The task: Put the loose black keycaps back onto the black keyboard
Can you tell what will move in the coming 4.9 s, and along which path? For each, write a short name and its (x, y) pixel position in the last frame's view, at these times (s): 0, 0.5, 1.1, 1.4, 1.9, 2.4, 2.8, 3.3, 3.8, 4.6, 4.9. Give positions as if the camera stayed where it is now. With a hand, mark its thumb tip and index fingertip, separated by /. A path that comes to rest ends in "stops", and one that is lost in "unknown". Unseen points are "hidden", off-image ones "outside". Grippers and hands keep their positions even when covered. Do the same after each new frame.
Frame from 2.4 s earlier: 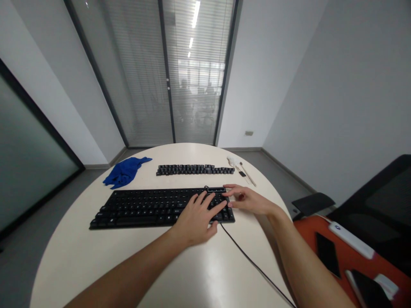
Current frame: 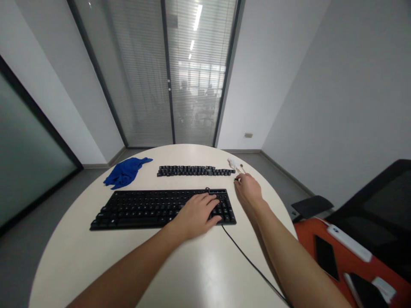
black keycap: (238, 180) (223, 194) (223, 198) (222, 198) (222, 198) (222, 199) (222, 199) (222, 199) (222, 200) hidden hidden
right hand: (237, 181)/(236, 179) (223, 198)/(222, 197) (223, 202)/(222, 199) (222, 198)/(222, 201) (221, 198)/(216, 189) (220, 198)/(215, 189) (220, 197)/(215, 189) (220, 198)/(214, 190) (223, 186)/(221, 184) (230, 181)/(232, 172) (232, 181)/(230, 177)

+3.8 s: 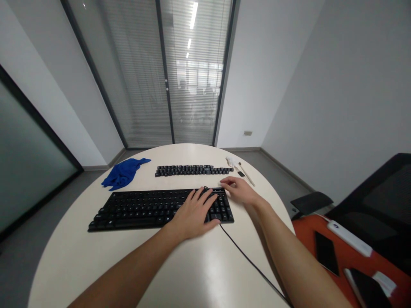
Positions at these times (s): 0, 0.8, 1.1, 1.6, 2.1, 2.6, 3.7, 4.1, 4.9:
black keycap: (228, 173) (229, 174) (230, 176) (220, 184) (216, 195) stops
right hand: (222, 184)/(220, 183) (229, 179)/(231, 170) (231, 179)/(230, 175) (222, 185)/(220, 184) (215, 199)/(215, 198) (214, 195)/(215, 197) stops

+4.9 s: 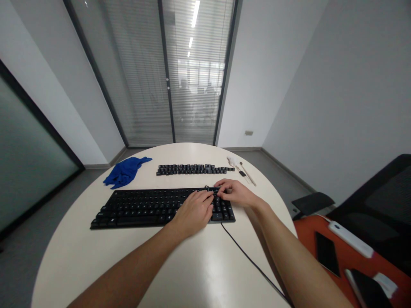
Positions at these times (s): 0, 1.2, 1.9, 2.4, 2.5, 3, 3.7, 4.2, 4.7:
left hand: (212, 205)/(216, 198) (212, 207)/(216, 196) (213, 208)/(217, 198) (213, 209)/(217, 197) (213, 209)/(218, 198) (215, 211)/(218, 201) (218, 214)/(217, 203) stops
right hand: (218, 195)/(218, 197) (220, 199)/(218, 198) (219, 199)/(217, 198) (217, 194)/(217, 197) (217, 194)/(216, 193) (216, 195)/(212, 187) (216, 197)/(212, 187) (227, 180)/(227, 169) (227, 178)/(227, 171)

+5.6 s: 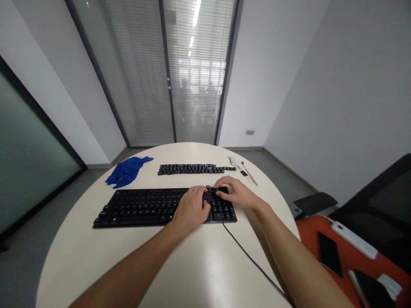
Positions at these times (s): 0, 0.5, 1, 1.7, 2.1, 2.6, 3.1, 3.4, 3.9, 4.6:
black keycap: (215, 189) (212, 195) (213, 196) (214, 196) (216, 196) (217, 198) (216, 198) hidden hidden hidden
black keycap: hidden hidden hidden hidden (234, 169) (234, 169) (234, 169) (234, 169) (233, 169) (235, 180)
left hand: (204, 201)/(209, 193) (205, 201)/(210, 196) (209, 217)/(213, 197) (207, 220)/(214, 199) (209, 220)/(214, 200) (210, 219)/(216, 201) (210, 220)/(215, 200) (212, 222)/(215, 194) stops
right hand: (218, 193)/(216, 189) (214, 199)/(213, 198) (214, 199)/(215, 199) (214, 195)/(210, 186) (215, 196)/(211, 186) (216, 197)/(211, 186) (219, 189)/(215, 186) (238, 177)/(237, 171) (237, 171)/(236, 167) (238, 181)/(237, 182)

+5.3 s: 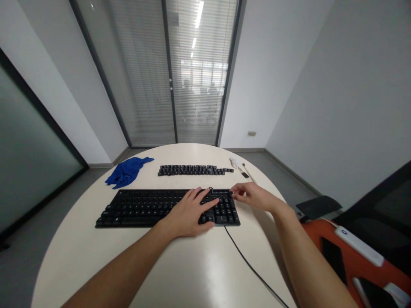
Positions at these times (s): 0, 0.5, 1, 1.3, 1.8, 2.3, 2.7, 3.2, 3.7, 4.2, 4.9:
black keyboard: (170, 208) (170, 208) (165, 210) (159, 213) stops
black keycap: (231, 192) (231, 192) (226, 193) (223, 197) (221, 197) (222, 197) (222, 196) (223, 197) (222, 197) stops
left hand: (211, 225)/(219, 201) (211, 225)/(219, 201) (213, 225)/(216, 193) (217, 210)/(221, 194) (215, 210)/(225, 201) (216, 210)/(227, 202) (217, 211)/(227, 203) (218, 212)/(226, 200) (218, 212)/(225, 203) (217, 212)/(225, 201) (218, 218)/(224, 204)
right hand: (234, 196)/(230, 195) (235, 196)/(228, 194) (229, 197)/(224, 194) (226, 201)/(219, 199) (226, 204)/(223, 201) (229, 205)/(224, 202) (230, 205)/(225, 202) (228, 204)/(225, 203) (227, 202)/(223, 202) (225, 202)/(224, 202) (221, 200)/(217, 196)

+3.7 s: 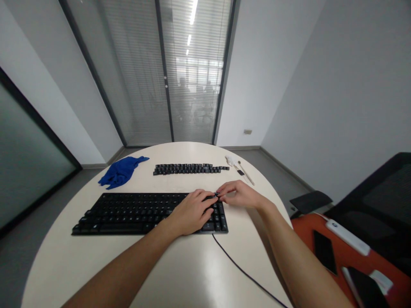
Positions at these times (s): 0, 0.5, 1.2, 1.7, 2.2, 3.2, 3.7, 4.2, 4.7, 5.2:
black keycap: (228, 169) (228, 169) (228, 169) (228, 169) (229, 170) (224, 186) (215, 196) (215, 198) (216, 199) (214, 194)
left hand: (214, 210)/(221, 201) (213, 210)/(221, 199) (214, 216)/(220, 202) (214, 217)/(221, 203) (217, 215)/(220, 198) (213, 210)/(214, 195) (206, 207)/(211, 194) (207, 206)/(212, 196) (208, 206)/(212, 196) (210, 208)/(215, 199)
right hand: (223, 200)/(219, 200) (221, 200)/(220, 200) (217, 198)/(213, 194) (217, 190)/(216, 191) (229, 176)/(232, 165) (223, 186)/(222, 187) (216, 200)/(215, 199) (219, 202)/(215, 200) (218, 202)/(213, 202) (217, 195)/(214, 192)

